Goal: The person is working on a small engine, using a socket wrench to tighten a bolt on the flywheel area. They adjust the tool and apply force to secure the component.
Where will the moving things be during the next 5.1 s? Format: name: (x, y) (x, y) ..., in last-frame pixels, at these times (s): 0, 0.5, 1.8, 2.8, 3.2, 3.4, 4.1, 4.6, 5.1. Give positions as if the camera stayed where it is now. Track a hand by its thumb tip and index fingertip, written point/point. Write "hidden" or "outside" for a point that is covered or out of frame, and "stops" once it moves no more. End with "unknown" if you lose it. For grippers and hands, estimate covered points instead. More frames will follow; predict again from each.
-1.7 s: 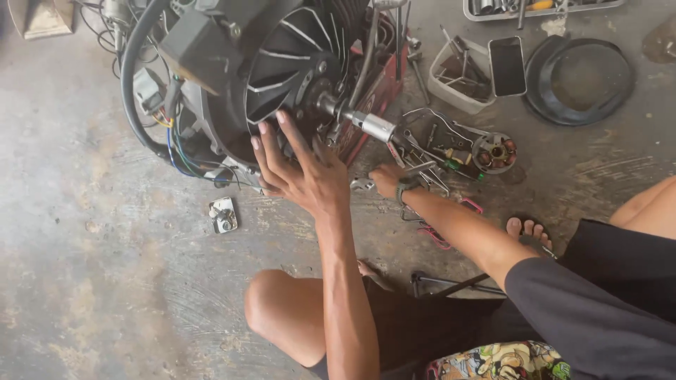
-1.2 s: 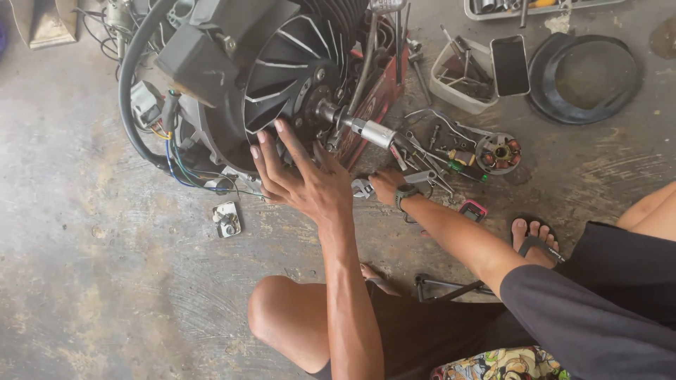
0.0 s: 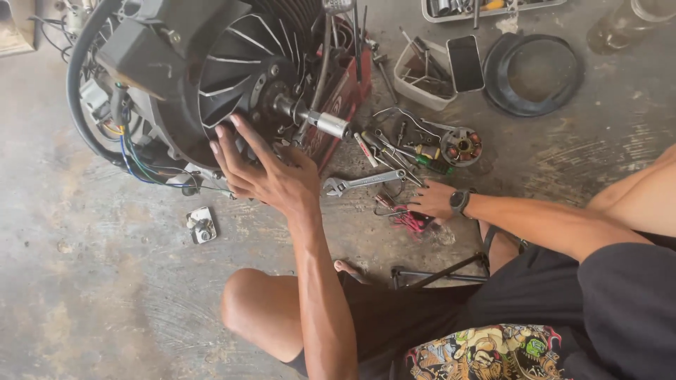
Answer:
red and black multimeter with leads: (419, 214) (355, 180) (360, 192) stops
small dark metal bolt tool: hidden hidden (412, 136) (400, 79) (358, 97) (326, 91) (283, 127) (281, 136) (278, 136)
left hand: (269, 147)/(235, 115) (271, 148)/(235, 117) (274, 146)/(231, 119) (294, 136)/(239, 116) (338, 134)/(300, 121) (324, 142)/(301, 131) (291, 148)/(287, 130) (290, 144)/(287, 131) (288, 154)/(257, 132)
right hand: (438, 221)/(406, 206) (359, 194)/(356, 168) (411, 132)/(408, 128) (394, 92)/(389, 81) (360, 99)/(350, 92) (338, 83)/(322, 83) (296, 111)/(302, 125) (314, 119)/(301, 138) (287, 119)/(279, 103)

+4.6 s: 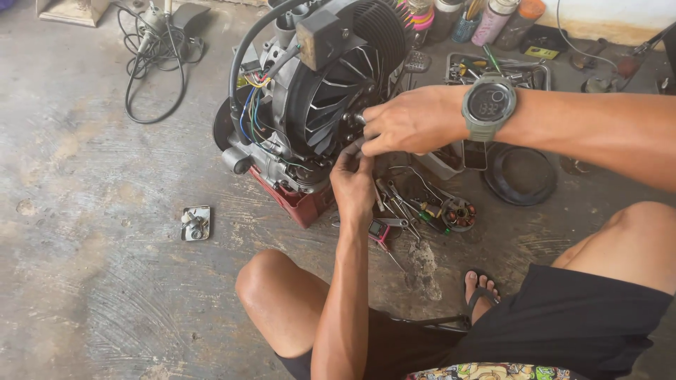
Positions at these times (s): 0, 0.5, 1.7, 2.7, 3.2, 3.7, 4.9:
small dark metal bolt tool: (362, 140) (389, 127) (427, 166) (428, 168) (424, 167) (430, 168) (429, 170)
left hand: (368, 149)/(366, 139) (390, 144)/(370, 121) (433, 173)/(431, 160) stops
right hand: (396, 134)/(379, 146) (406, 114)/(403, 102) (434, 168)/(425, 162) (445, 165)/(435, 157) (441, 164)/(429, 166) (447, 161)/(433, 164) (439, 169)/(430, 174)

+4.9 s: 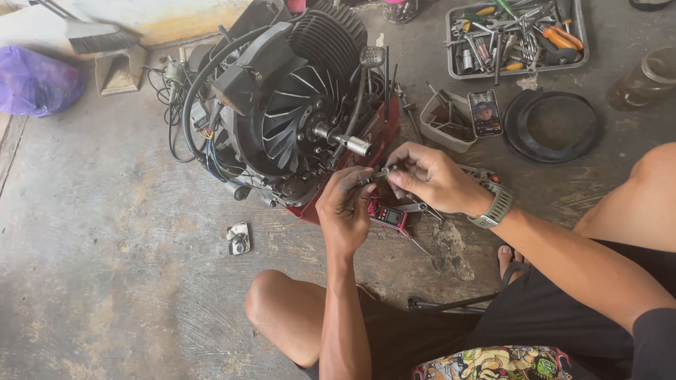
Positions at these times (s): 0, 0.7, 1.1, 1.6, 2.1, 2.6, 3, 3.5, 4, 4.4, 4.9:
right hand: (392, 171)/(388, 176) (393, 170)/(385, 176) (394, 167)/(389, 178) (401, 159)/(397, 179) (393, 165)/(388, 174) stops

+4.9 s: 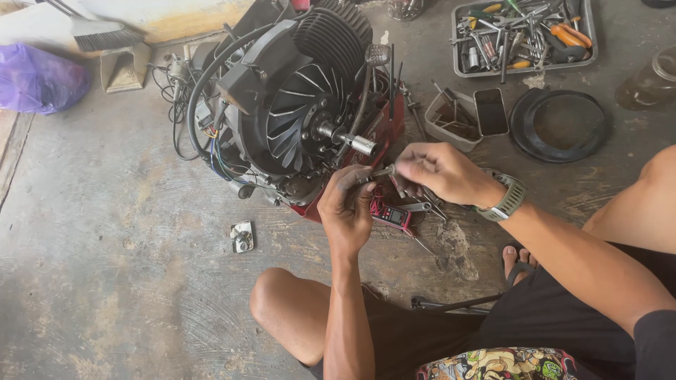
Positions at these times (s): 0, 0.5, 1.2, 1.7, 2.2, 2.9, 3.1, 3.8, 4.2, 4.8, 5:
right hand: (401, 166)/(397, 177) (401, 173)/(396, 174) (400, 168)/(394, 172) (400, 168)/(394, 173) (398, 161)/(399, 188) (399, 170)/(396, 176) (400, 166)/(395, 177) (401, 174)/(393, 164) (402, 170)/(387, 168) (398, 177)/(386, 168) (391, 176)/(379, 160)

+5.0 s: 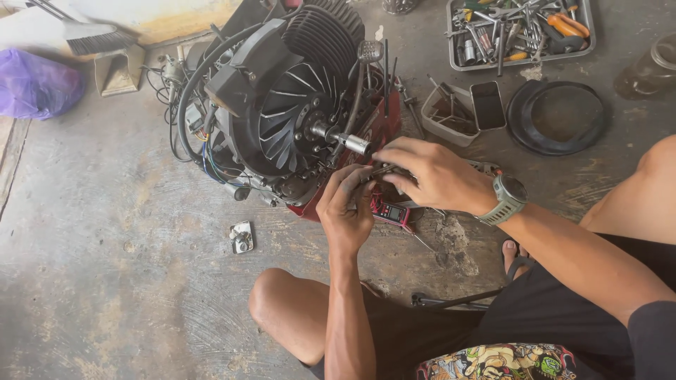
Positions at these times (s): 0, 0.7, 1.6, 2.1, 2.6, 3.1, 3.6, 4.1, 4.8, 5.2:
small dark metal bolt tool: (380, 171) (382, 170) (383, 171) (381, 168) (365, 130) (361, 128) (357, 130) (344, 143) (337, 148) (337, 147)
left hand: (372, 176)/(371, 169) (377, 179)/(375, 169) (379, 177)/(372, 171) (376, 175)/(367, 169) (341, 162)/(328, 156) (348, 155)/(336, 151) (347, 154)/(335, 150) (336, 159)/(324, 155) (332, 166)/(315, 158) (335, 162)/(316, 154)
right hand: (385, 175)/(373, 159) (394, 171)/(384, 171) (394, 173)/(388, 168) (395, 166)/(387, 163) (378, 129)/(373, 125) (371, 127)/(365, 124) (366, 125)/(358, 122) (366, 132)/(357, 127) (359, 132)/(354, 127) (358, 134)/(352, 127)

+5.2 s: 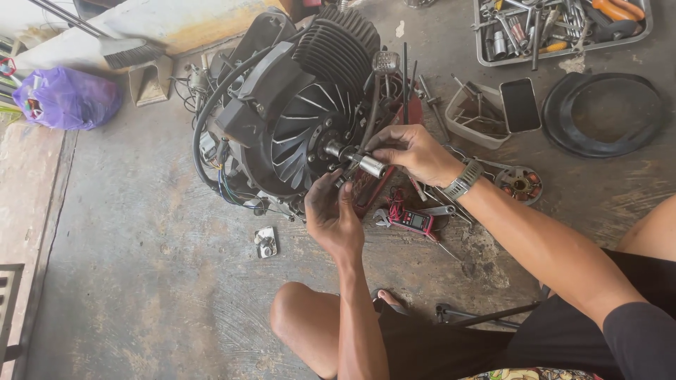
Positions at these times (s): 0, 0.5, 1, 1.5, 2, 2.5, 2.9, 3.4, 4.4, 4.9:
left hand: (349, 184)/(329, 177) (349, 184)/(327, 176) (350, 182)/(337, 178) (348, 181)/(338, 176) (344, 185)/(334, 167) (342, 184)/(323, 163) (341, 177)/(336, 168) (343, 177)/(337, 170) (346, 180)/(323, 162) (347, 181)/(351, 163)

